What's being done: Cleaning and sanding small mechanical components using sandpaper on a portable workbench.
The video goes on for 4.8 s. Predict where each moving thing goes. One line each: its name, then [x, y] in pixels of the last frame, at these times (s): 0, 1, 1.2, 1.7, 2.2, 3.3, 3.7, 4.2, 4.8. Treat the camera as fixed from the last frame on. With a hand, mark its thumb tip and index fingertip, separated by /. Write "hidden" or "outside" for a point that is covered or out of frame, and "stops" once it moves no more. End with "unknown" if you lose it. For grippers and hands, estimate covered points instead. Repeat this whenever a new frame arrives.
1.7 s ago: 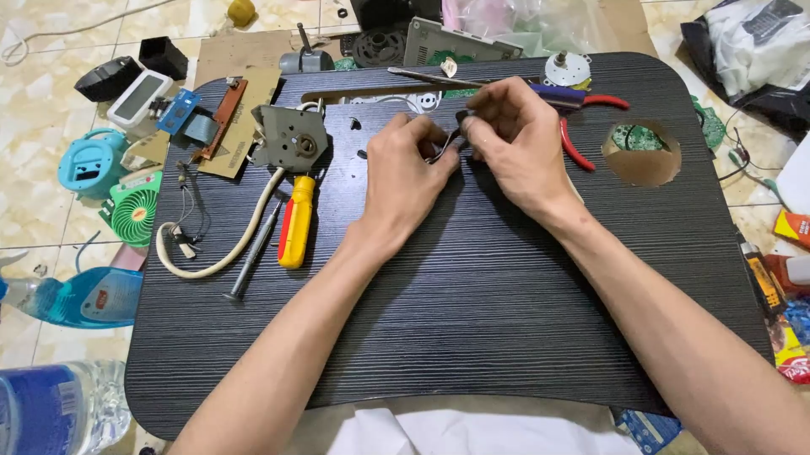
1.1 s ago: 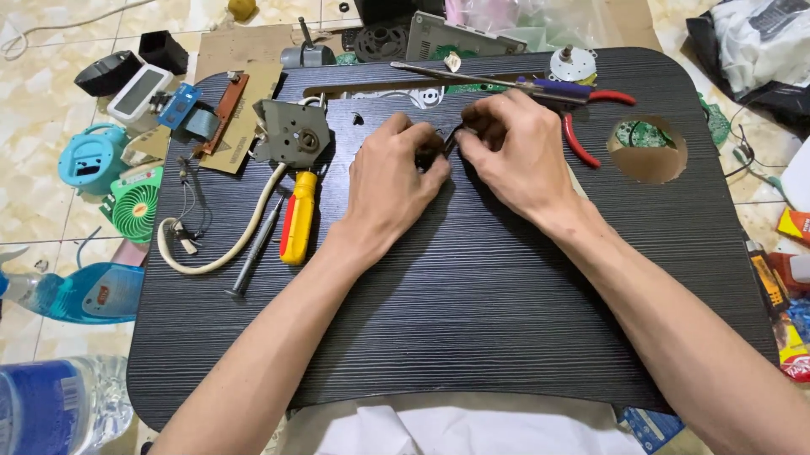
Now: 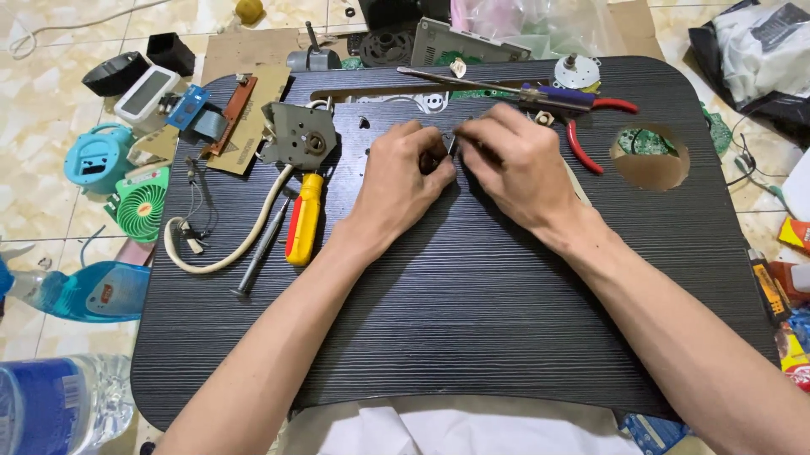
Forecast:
right hand: [463, 140]/[460, 135] [465, 140]/[464, 132] [467, 132]/[467, 125] [458, 149]/[455, 141] [460, 145]/[460, 138] [465, 144]/[464, 136] [466, 134]/[470, 131] [455, 156]/[453, 146] [464, 142]/[464, 137]

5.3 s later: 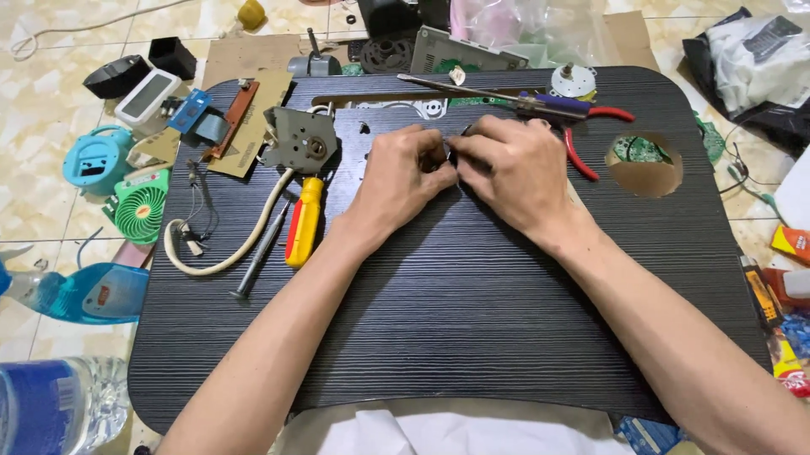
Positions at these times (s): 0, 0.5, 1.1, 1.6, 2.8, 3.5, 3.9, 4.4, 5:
small scrap of sandpaper: [456, 150] [464, 137] [466, 141] [484, 143] [458, 152] [471, 136] [468, 133] [473, 134] [459, 152]
right hand: [458, 155]/[455, 147] [467, 143]/[464, 137] [466, 146]/[465, 142] [471, 140]/[471, 136] [459, 157]/[457, 151] [469, 142]/[464, 138] [467, 140]/[460, 131] [471, 137]/[464, 131] [461, 156]/[455, 151]

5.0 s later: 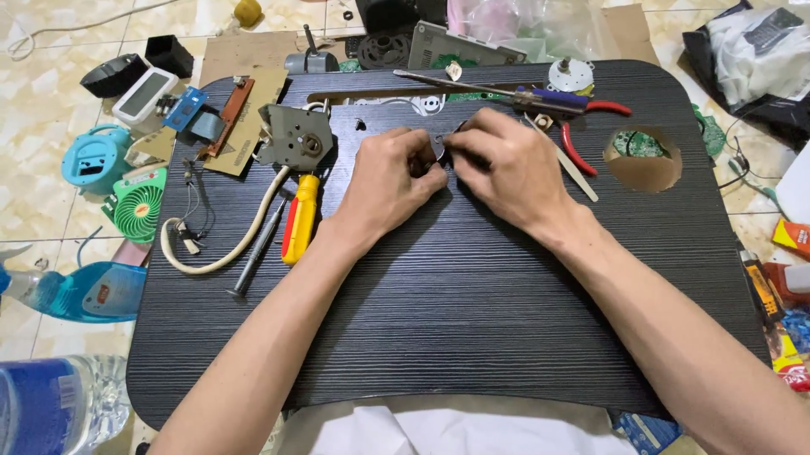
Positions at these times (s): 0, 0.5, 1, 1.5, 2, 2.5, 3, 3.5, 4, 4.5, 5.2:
small bent metal lever: [442, 152] [445, 151] [444, 155] [438, 159] [447, 120] [454, 141] [454, 146] [439, 150] [443, 151] stops
small scrap of sandpaper: [453, 149] [458, 143] [456, 150] [446, 163] [478, 124] [476, 121] [474, 124] [447, 149] [455, 150] [470, 141] [468, 140]
left hand: [434, 168]/[429, 168] [437, 168]/[430, 170] [437, 170]/[432, 171] [435, 168]/[430, 169] [438, 157]/[436, 140] [439, 153]/[447, 136] [438, 158]/[435, 152] [436, 161]/[430, 160] [438, 161]/[432, 160] [438, 163]/[434, 163] [439, 171]/[431, 168]
right hand: [455, 153]/[449, 148] [461, 148]/[457, 144] [458, 159]/[456, 152] [449, 168]/[445, 164] [474, 128]/[468, 119] [477, 121]/[468, 111] [477, 122]/[473, 114] [449, 156]/[441, 148] [462, 156]/[453, 151] [474, 143]/[465, 138] [472, 144]/[464, 137]

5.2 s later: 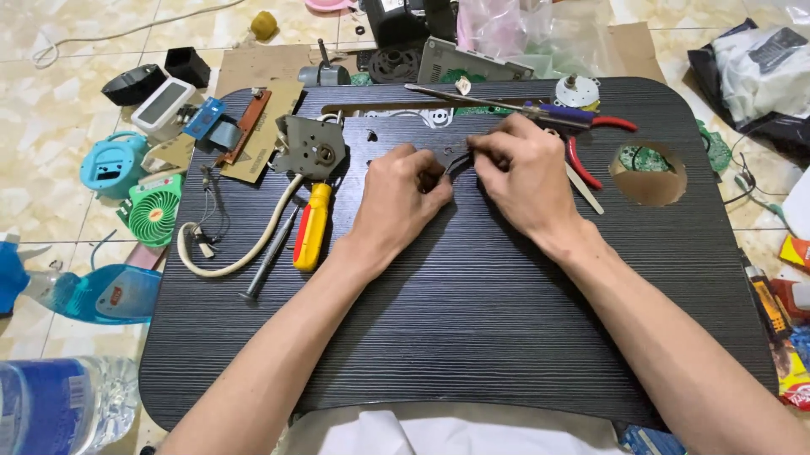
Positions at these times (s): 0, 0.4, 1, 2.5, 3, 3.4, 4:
small scrap of sandpaper: [476, 150] [449, 167] [473, 156] [483, 157] [472, 157] [457, 162] [457, 165]
right hand: [480, 154]/[472, 148] [456, 177]/[443, 171] [475, 160]/[465, 153] [473, 157]/[469, 150] [469, 161]/[471, 157] [457, 169]/[455, 163] [457, 170]/[453, 166]

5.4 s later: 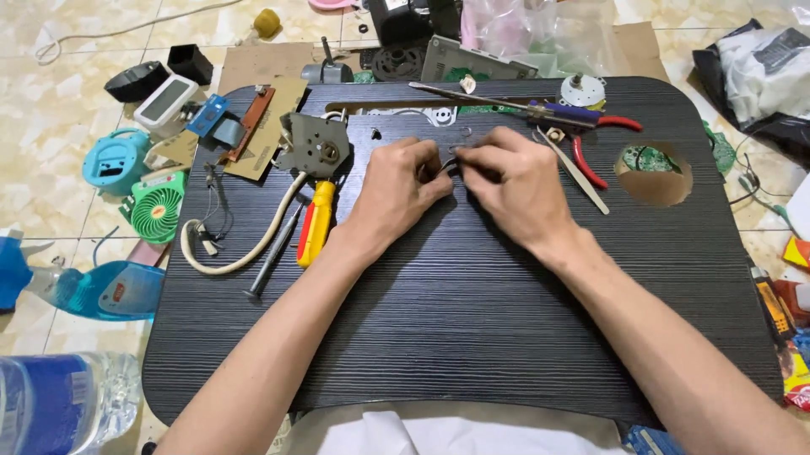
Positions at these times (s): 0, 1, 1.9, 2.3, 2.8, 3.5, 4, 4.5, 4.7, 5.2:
small scrap of sandpaper: [462, 161] [488, 149] [471, 158] [478, 151] [471, 157] [463, 164] [511, 128] [481, 144] [483, 140] [451, 166]
left hand: [451, 174]/[436, 179] [449, 176]/[434, 180] [447, 175]/[431, 178] [448, 174]/[433, 178] [450, 175]/[433, 177] [450, 177]/[433, 179] [444, 172]/[432, 178] [444, 172]/[436, 173] [452, 181]/[440, 168] [417, 171]/[418, 161]
right hand: [464, 166]/[457, 160] [487, 153]/[478, 147] [471, 162]/[465, 163] [478, 156]/[469, 150] [471, 164]/[461, 160] [463, 170]/[456, 163] [525, 126]/[521, 122] [472, 148]/[477, 136] [475, 141]/[468, 131] [431, 154]/[431, 146]

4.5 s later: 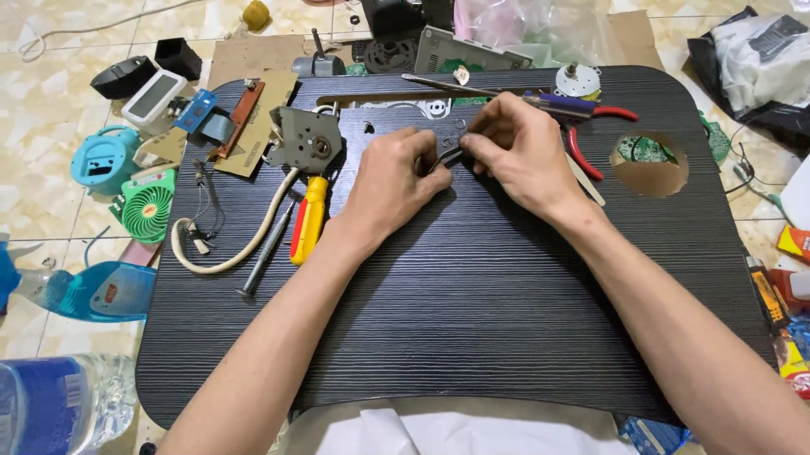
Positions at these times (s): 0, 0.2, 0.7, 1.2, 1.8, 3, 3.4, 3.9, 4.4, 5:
small scrap of sandpaper: [476, 136] [478, 132] [447, 159] hidden hidden hidden hidden hidden hidden [411, 226]
tan sandpaper sheet: [257, 124] [257, 124] [257, 124] [257, 124] [258, 101] [407, 101] [383, 162] [390, 195] [390, 161] [397, 115]
small white-handled scissors: hidden hidden [308, 114] [308, 114] [308, 114] [308, 114] [308, 114] [295, 108] [375, 43] [461, 109]
left hand: [439, 166]/[430, 167] [447, 175]/[435, 161] [411, 164]/[411, 154] [272, 162]/[272, 152] [253, 157]/[255, 146] [399, 139]/[370, 115] [387, 180]/[353, 140] [394, 195]/[384, 172] [396, 178]/[372, 157] [417, 127]/[409, 135]
right hand: [467, 141]/[472, 128] [470, 133]/[462, 123] [425, 147]/[425, 139] [312, 193]/[316, 184] [313, 201]/[311, 191] [426, 146]/[422, 115] [366, 98]/[373, 90] [341, 108]/[342, 110] [437, 71]/[427, 82] [480, 127]/[471, 138]

